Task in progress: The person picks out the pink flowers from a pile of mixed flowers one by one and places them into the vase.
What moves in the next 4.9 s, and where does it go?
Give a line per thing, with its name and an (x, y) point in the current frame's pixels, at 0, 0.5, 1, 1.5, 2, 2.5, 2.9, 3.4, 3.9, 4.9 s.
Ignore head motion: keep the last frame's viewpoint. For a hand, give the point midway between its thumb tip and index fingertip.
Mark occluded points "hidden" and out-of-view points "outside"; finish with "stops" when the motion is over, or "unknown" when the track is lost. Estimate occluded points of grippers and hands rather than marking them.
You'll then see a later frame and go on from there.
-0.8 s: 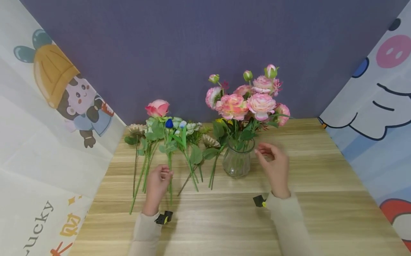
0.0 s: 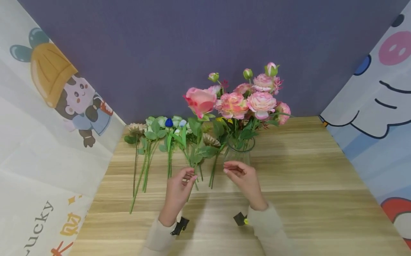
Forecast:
large pink rose with leafy stem: (200, 111) (237, 119) (259, 120) (304, 117) (371, 93) (397, 78) (372, 80) (345, 85) (322, 100) (300, 106)
left hand: (197, 175) (217, 181) (227, 181) (227, 164) (234, 156) (239, 152) stops
right hand: (226, 169) (222, 172) (231, 173) (257, 164) (286, 144) (294, 132) (286, 131) (277, 134) (266, 141) (257, 145)

